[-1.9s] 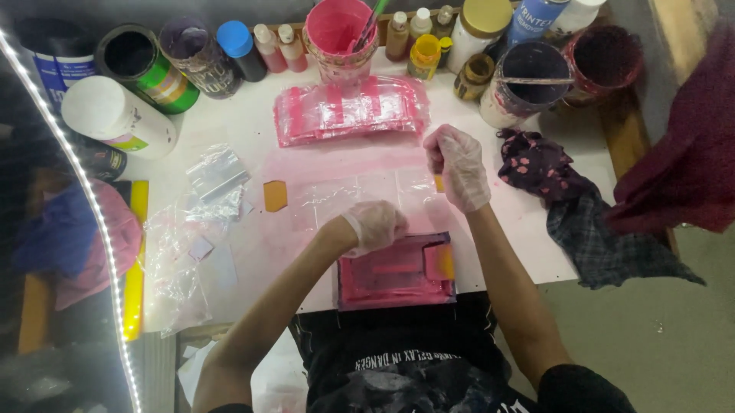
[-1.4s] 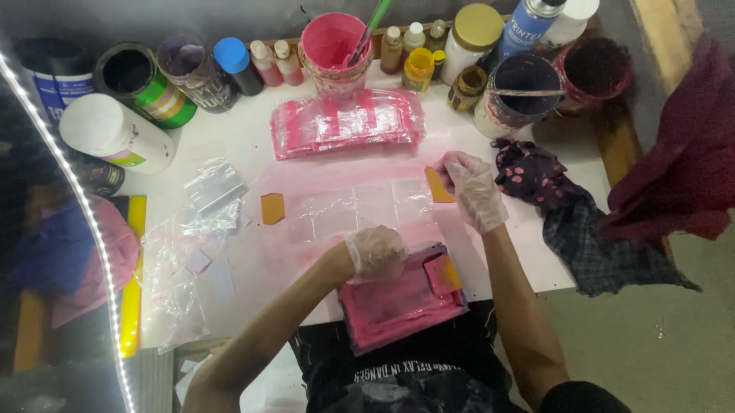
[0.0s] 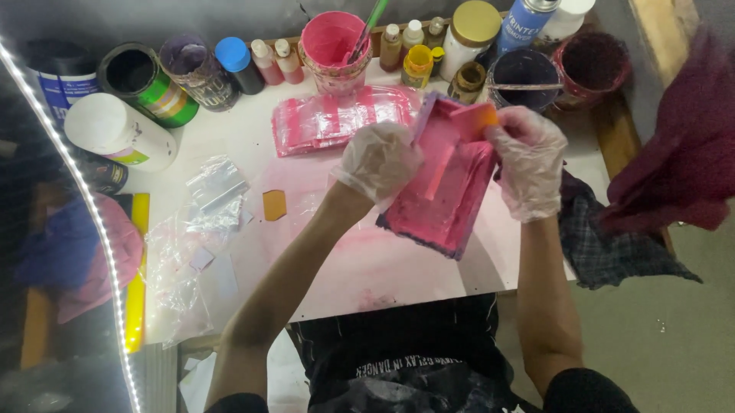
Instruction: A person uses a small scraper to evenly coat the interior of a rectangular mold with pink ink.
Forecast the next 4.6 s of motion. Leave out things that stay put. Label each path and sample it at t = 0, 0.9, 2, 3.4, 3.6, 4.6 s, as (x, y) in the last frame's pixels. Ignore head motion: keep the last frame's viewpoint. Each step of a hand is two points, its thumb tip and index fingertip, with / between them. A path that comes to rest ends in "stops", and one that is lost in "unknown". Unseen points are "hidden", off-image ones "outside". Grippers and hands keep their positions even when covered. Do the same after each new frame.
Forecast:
pink-coated rectangular mold frame: (440, 176) (432, 205) (506, 204) (427, 199) stops
small ink-stained orange scraper: (475, 120) (445, 162) (523, 166) (436, 165) (435, 164) (426, 163)
left hand: (412, 154)/(398, 151) (416, 197)/(405, 193) (487, 202)/(472, 181) (415, 201)/(398, 184) (375, 184)/(370, 172) (416, 248)/(398, 174)
right hand: (469, 126)/(478, 127) (450, 166)/(449, 167) (528, 173)/(528, 174) (443, 169)/(444, 167) (443, 169)/(445, 168) (433, 167)/(436, 164)

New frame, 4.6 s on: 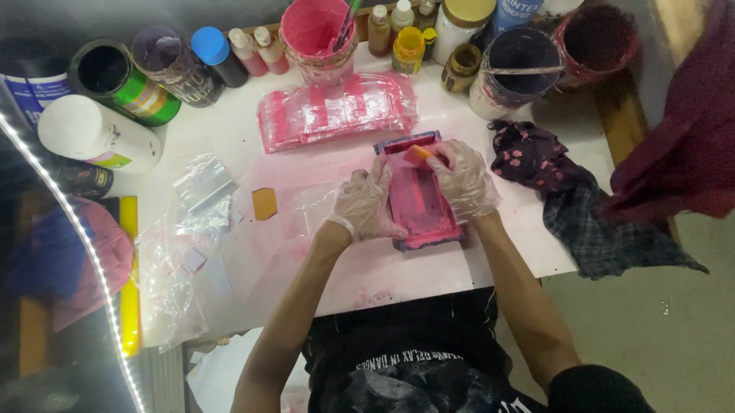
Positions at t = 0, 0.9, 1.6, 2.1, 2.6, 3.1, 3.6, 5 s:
small ink-stained orange scraper: (417, 156) (404, 152) (404, 152) (415, 204) (408, 160) (413, 203) (417, 175) (407, 162)
right hand: (426, 159)/(429, 155) (406, 147)/(417, 154) (408, 153)/(417, 161) (424, 189)/(423, 199) (402, 162)/(412, 166) (412, 202)/(417, 202) (416, 184)/(417, 179) (401, 165)/(408, 168)

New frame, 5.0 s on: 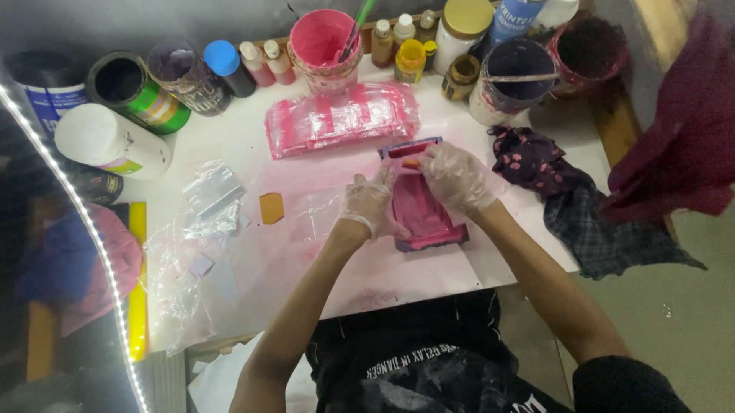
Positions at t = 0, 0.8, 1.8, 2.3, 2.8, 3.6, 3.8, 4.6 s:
pink-coated rectangular mold frame: (423, 194) (422, 193) (423, 193) (423, 194) (426, 192) (423, 193) (430, 189) (463, 171)
small ink-stained orange scraper: (412, 165) (422, 229) (416, 153) (408, 148) (415, 144) (415, 144) (424, 139) (456, 114)
left hand: (408, 244)/(394, 171) (409, 241)/(393, 170) (408, 242)/(394, 172) (411, 244)/(395, 171) (413, 240)/(385, 173) (391, 221)/(384, 193) (396, 220)/(385, 190) (291, 202)/(287, 194)
right hand: (406, 169)/(412, 171) (428, 234)/(431, 229) (415, 158)/(417, 150) (410, 145)/(416, 138) (449, 155)/(453, 148) (444, 201)/(452, 203) (453, 201)/(462, 195) (498, 180)/(502, 170)

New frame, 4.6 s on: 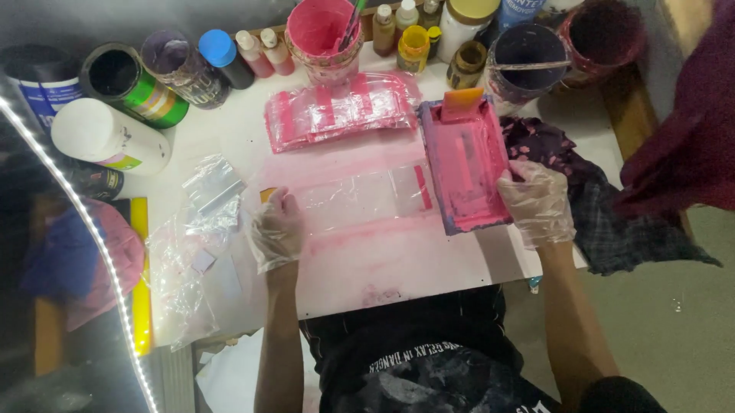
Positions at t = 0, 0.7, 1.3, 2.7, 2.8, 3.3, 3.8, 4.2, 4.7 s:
pink-coated rectangular mold frame: (469, 164) (453, 155) (452, 155) (389, 194) stops
small ink-stained orange scraper: (462, 104) (445, 94) (444, 96) (379, 144) stops
left hand: (291, 197)/(288, 188) (296, 228)/(298, 234) (302, 228)/(305, 232) (384, 224)/(373, 206) (380, 220)/(370, 205) (380, 218)/(370, 202) (382, 220)/(369, 203) (385, 217)/(373, 203) (379, 230)/(353, 163)
right hand: (505, 173)/(509, 163) (487, 163)/(493, 153) (484, 163)/(490, 151) (418, 207)/(421, 207) (421, 202)/(425, 200) (423, 199)/(426, 197) (421, 199)/(425, 198) (416, 201)/(426, 194) (394, 139)/(386, 133)

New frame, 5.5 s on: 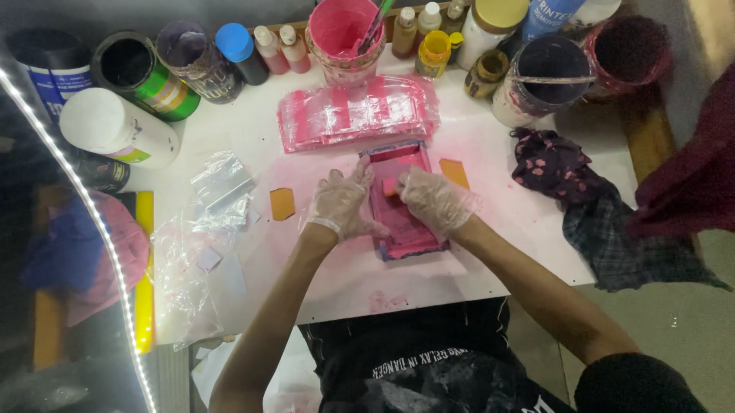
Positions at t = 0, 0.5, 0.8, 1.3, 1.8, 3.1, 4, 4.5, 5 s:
small ink-stained orange scraper: (393, 186) (406, 199) (393, 168) (395, 205) (403, 212) (397, 220) (404, 167) (398, 203) (399, 183)
right hand: (414, 191)/(410, 195) (406, 208)/(405, 202) (404, 170)/(409, 169) (399, 204)/(403, 202) (408, 217)/(405, 209) (416, 229)/(409, 227) (387, 178)/(395, 171) (412, 209)/(417, 214) (416, 194)/(417, 196)

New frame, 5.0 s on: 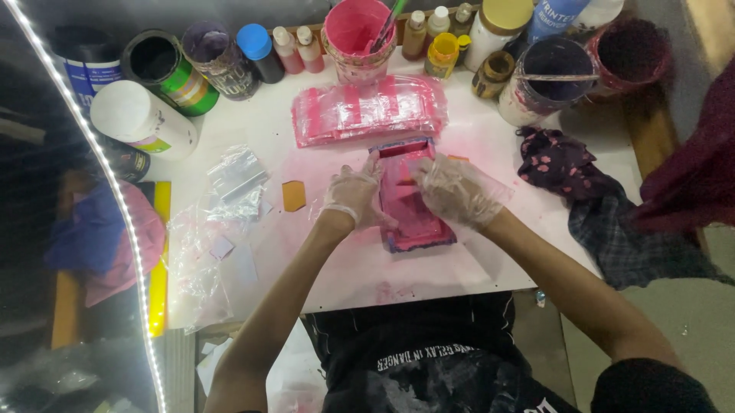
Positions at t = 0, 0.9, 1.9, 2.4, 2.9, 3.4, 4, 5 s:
pink-coated rectangular mold frame: (411, 195) (409, 194) (408, 194) (409, 195) (411, 193) (414, 192) (412, 193) (324, 203)
small ink-stained orange scraper: (408, 176) (411, 223) (402, 223) (403, 157) (399, 147) (399, 147) (399, 147) (288, 156)
left hand: (393, 233)/(382, 167) (391, 237)/(380, 167) (394, 237)/(380, 167) (390, 238)/(381, 166) (394, 237)/(380, 165) (382, 193)/(365, 174) (391, 201)/(383, 194) (301, 213)/(292, 210)
right hand: (424, 187)/(424, 189) (426, 228)/(426, 233) (419, 237)/(413, 229) (419, 151)/(409, 160) (411, 135)/(415, 124) (455, 183)/(465, 161) (445, 188)/(458, 162) (461, 176)/(466, 165)

